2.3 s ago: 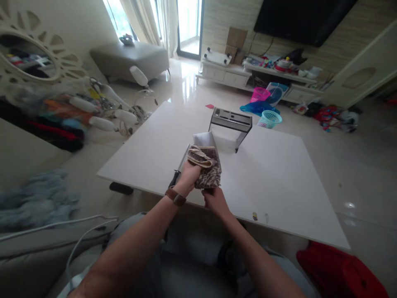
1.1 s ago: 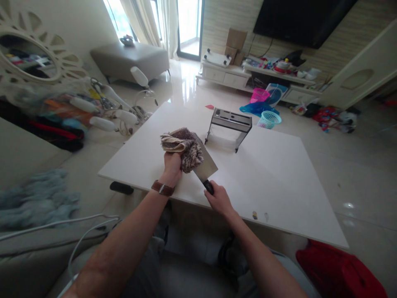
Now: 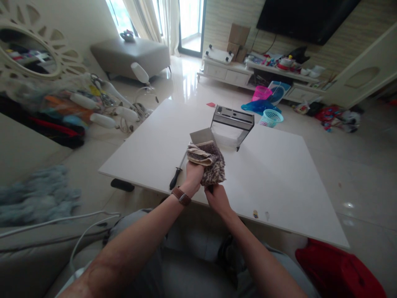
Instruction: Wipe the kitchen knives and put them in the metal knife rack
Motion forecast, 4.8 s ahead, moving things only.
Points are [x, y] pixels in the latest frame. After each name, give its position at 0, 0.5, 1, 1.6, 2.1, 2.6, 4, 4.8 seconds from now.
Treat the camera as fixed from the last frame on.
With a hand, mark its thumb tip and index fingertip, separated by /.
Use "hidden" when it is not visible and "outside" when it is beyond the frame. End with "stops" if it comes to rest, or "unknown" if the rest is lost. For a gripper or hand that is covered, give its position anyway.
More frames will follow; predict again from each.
steel cleaver with black handle: [202, 139] [206, 142] [209, 146] [216, 143] [214, 145] [214, 147] hidden hidden
brown patterned towel: [208, 162] [208, 164] [203, 159] [210, 165] [210, 168] stops
left hand: [211, 159]/[205, 154] [213, 160]/[206, 153] [209, 156]/[202, 149] [217, 168]/[213, 156] [216, 167]/[210, 156] [217, 168]/[211, 157] stops
right hand: [206, 187]/[205, 189] [207, 186]/[205, 188] [207, 186]/[206, 185] [213, 184]/[209, 182] [212, 186]/[208, 186] [209, 187]/[206, 190] unknown

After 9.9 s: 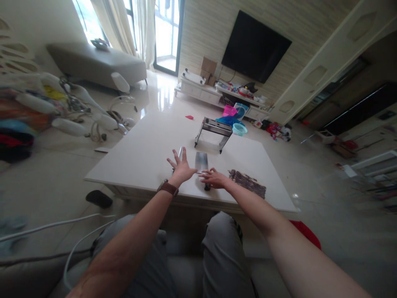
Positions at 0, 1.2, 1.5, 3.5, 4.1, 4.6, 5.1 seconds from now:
steel cleaver with black handle: [202, 166] [239, 115] [238, 114] [221, 136] stops
left hand: [197, 170]/[183, 148] [200, 164]/[188, 147] [199, 164]/[189, 147] [205, 163]/[197, 150] [204, 155]/[206, 157] [202, 155]/[204, 160] [195, 153]/[198, 153]
right hand: [210, 183]/[202, 182] [257, 103]/[266, 92] [252, 102]/[261, 91] [230, 126]/[233, 117] [227, 127]/[225, 119] [184, 158]/[182, 164] unknown

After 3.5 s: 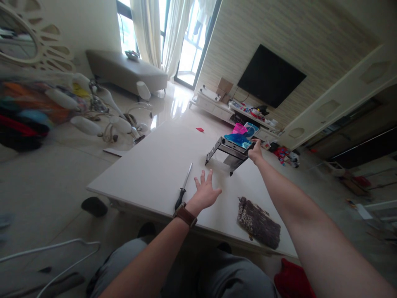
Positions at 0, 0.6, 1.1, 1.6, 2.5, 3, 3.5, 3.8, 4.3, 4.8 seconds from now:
honing steel with black handle: [183, 189] [183, 189] [183, 189] [200, 186] [236, 181] [240, 184] [235, 179] stops
left hand: [220, 190]/[211, 172] [220, 182]/[223, 184] [219, 181]/[221, 187] [212, 178]/[214, 178] [215, 182]/[219, 179] [220, 182]/[218, 178] [213, 180]/[214, 174] stops
right hand: [247, 150]/[251, 141] [245, 151]/[244, 143] [197, 178]/[193, 185] unknown

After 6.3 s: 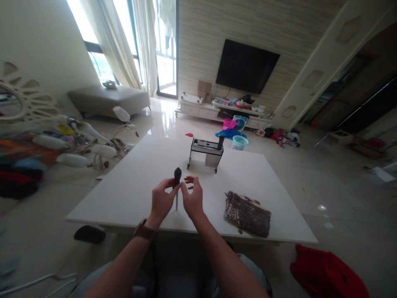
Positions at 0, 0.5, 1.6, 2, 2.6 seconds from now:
honing steel with black handle: [177, 184] [182, 140] [215, 117] [212, 115] [210, 131]
left hand: [178, 184]/[178, 180] [187, 140]/[181, 137] [216, 117]/[216, 113] [213, 115]/[213, 112] [211, 131]/[211, 129]
right hand: [183, 183]/[185, 179] [179, 197]/[178, 195] [186, 195]/[185, 193] stops

